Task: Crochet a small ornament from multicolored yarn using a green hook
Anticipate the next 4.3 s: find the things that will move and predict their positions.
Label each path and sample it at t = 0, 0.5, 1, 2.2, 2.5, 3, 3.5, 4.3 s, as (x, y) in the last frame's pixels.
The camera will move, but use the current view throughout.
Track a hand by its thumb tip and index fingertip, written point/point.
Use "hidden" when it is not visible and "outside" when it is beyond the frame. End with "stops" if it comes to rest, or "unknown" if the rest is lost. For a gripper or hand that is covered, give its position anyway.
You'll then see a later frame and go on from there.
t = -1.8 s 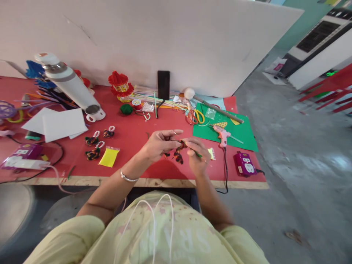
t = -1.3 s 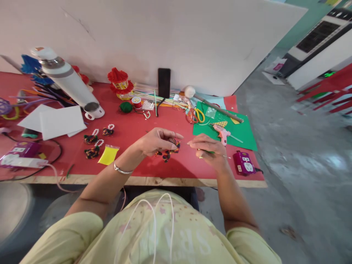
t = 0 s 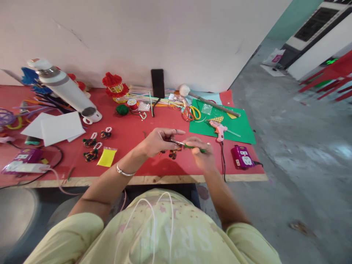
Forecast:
green crochet hook: (196, 149) (194, 147) (193, 146) (193, 142) (190, 150) (183, 152) (190, 145) (179, 150)
multicolored yarn crochet piece: (173, 150) (172, 147) (165, 148) (167, 146) (167, 144) (166, 148) (167, 157) (170, 137)
left hand: (181, 149)/(185, 135) (177, 143)/(177, 131) (169, 145)/(173, 140) (169, 142)/(173, 134) (171, 140)/(172, 130) (169, 141)/(172, 131) (168, 149)/(175, 142) (172, 133)/(168, 121)
right hand: (193, 151)/(187, 145) (189, 145)/(182, 141) (187, 145)/(180, 145) (189, 139)/(183, 140) (179, 146)/(174, 143) (171, 151)/(167, 144) (187, 141)/(181, 144) (173, 145)/(172, 137)

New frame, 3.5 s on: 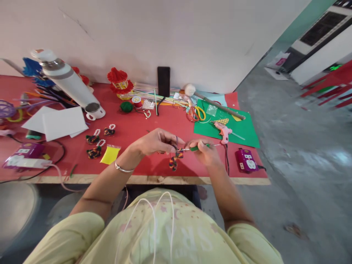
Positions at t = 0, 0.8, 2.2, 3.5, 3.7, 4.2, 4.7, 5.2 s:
green crochet hook: (199, 147) (188, 152) (211, 156) (210, 151) (199, 148) (195, 150) (196, 142) (200, 143)
multicolored yarn crochet piece: (175, 158) (179, 138) (167, 152) (164, 156) (171, 148) (177, 146) (171, 149) (171, 144)
left hand: (177, 151)/(183, 143) (180, 134)/(176, 122) (178, 151)/(184, 136) (172, 155)/(185, 146) (180, 150)/(185, 134) (183, 142)/(180, 128) (176, 145)/(179, 131) (175, 140)/(175, 126)
right hand: (197, 144)/(190, 146) (181, 147)/(182, 139) (196, 161)/(191, 151) (198, 159)/(191, 152) (193, 151)/(187, 145) (188, 147)/(184, 141) (197, 139)/(187, 140) (192, 144)/(185, 141)

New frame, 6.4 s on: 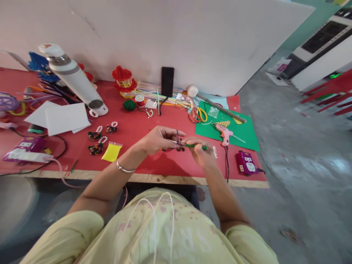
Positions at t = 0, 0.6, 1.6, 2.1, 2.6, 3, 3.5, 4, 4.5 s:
green crochet hook: (197, 147) (197, 155) (202, 156) (207, 156) (206, 157) (202, 159) (199, 155) (197, 157) (206, 159)
multicolored yarn crochet piece: (177, 147) (182, 148) (172, 147) (172, 151) (177, 149) (180, 150) (182, 147) (181, 149) (178, 149)
left hand: (180, 146)/(185, 137) (185, 142)/(185, 128) (179, 143)/(182, 132) (179, 147)/(183, 138) (186, 141)/(186, 131) (187, 142)/(188, 130) (188, 140)/(185, 125) (187, 140)/(187, 128) (184, 142)/(186, 132)
right hand: (196, 147)/(187, 144) (190, 150)/(186, 143) (186, 156)/(184, 146) (192, 153)/(188, 148) (195, 154)/(191, 147) (189, 153)/(191, 150) (190, 147)/(191, 144) (187, 149)/(189, 146) (192, 153)/(192, 149)

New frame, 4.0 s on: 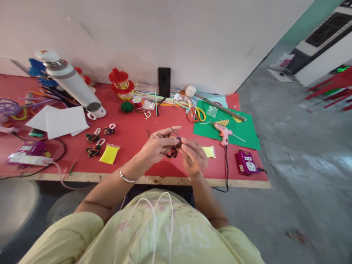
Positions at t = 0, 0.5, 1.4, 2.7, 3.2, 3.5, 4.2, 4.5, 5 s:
green crochet hook: (190, 158) (198, 160) (203, 159) (194, 156) (202, 155) (204, 158) (199, 155) (204, 159) (199, 153)
multicolored yarn crochet piece: (174, 150) (171, 150) (169, 153) (179, 144) (172, 150) (168, 152) (175, 150) (173, 151) (178, 151)
left hand: (179, 140)/(180, 128) (176, 142)/(179, 133) (176, 147)/(180, 140) (184, 143)/(183, 130) (178, 143)/(179, 131) (178, 145)/(181, 133) (179, 143)/(181, 129) (179, 144)/(182, 131) (185, 146)/(188, 132)
right hand: (181, 150)/(181, 146) (185, 154)/(183, 150) (189, 155)/(185, 152) (184, 150)/(183, 145) (189, 152)/(188, 148) (189, 155)/(188, 150) (187, 150)/(187, 146) (191, 155)/(191, 150) (193, 150)/(190, 145)

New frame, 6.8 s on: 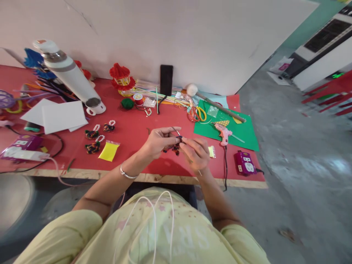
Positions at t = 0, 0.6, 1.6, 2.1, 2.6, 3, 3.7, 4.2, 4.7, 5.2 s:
green crochet hook: (190, 155) (199, 147) (206, 151) (208, 150) (208, 151) (208, 150) (203, 150) (198, 147) (195, 151) (200, 155)
multicolored yarn crochet piece: (175, 146) (181, 152) (169, 152) (174, 150) (171, 151) (169, 151) (176, 154) (178, 151) (177, 148) (171, 151)
left hand: (181, 140)/(181, 130) (181, 145)/(186, 135) (173, 149)/(181, 139) (179, 149)/(184, 138) (179, 148)/(184, 139) (179, 148)/(184, 140) (182, 148)/(186, 139) (184, 145)/(185, 133) (184, 140)/(183, 131) (179, 145)/(184, 134)
right hand: (181, 148)/(178, 146) (191, 146)/(187, 143) (191, 154)/(188, 150) (196, 151)/(193, 148) (194, 151)/(192, 147) (197, 151)/(193, 148) (198, 147)/(195, 146) (196, 143)/(193, 141) (188, 146)/(186, 141) (186, 153)/(185, 147)

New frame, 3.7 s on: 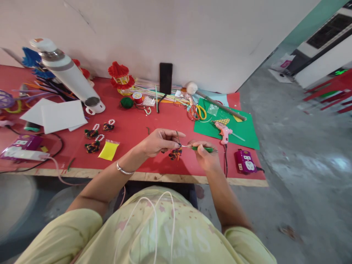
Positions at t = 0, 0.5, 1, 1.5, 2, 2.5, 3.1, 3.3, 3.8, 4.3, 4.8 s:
green crochet hook: (202, 149) (198, 145) (194, 149) (200, 153) (207, 158) (197, 151) (193, 151) (197, 142) (203, 142) (190, 156) (202, 146)
multicolored yarn crochet piece: (175, 153) (177, 150) (177, 147) (171, 150) (168, 151) (176, 155) (182, 147) (176, 150) (171, 148) (177, 144) (175, 151)
left hand: (181, 147)/(185, 138) (184, 144)/(185, 132) (183, 139)/(182, 129) (178, 144)/(183, 133) (177, 147)/(183, 138) (184, 150)/(189, 140) (185, 143)/(185, 131) (181, 146)/(183, 134) (179, 145)/(181, 134) (179, 142)/(180, 131) (175, 149)/(181, 141)
right hand: (198, 146)/(195, 145) (195, 142)/(192, 140) (187, 145)/(185, 140) (185, 152)/(184, 146) (191, 157)/(187, 151) (197, 148)/(191, 147) (189, 146)/(187, 140) (195, 141)/(189, 140) (194, 143)/(190, 143) (182, 149)/(179, 146) (192, 145)/(187, 146)

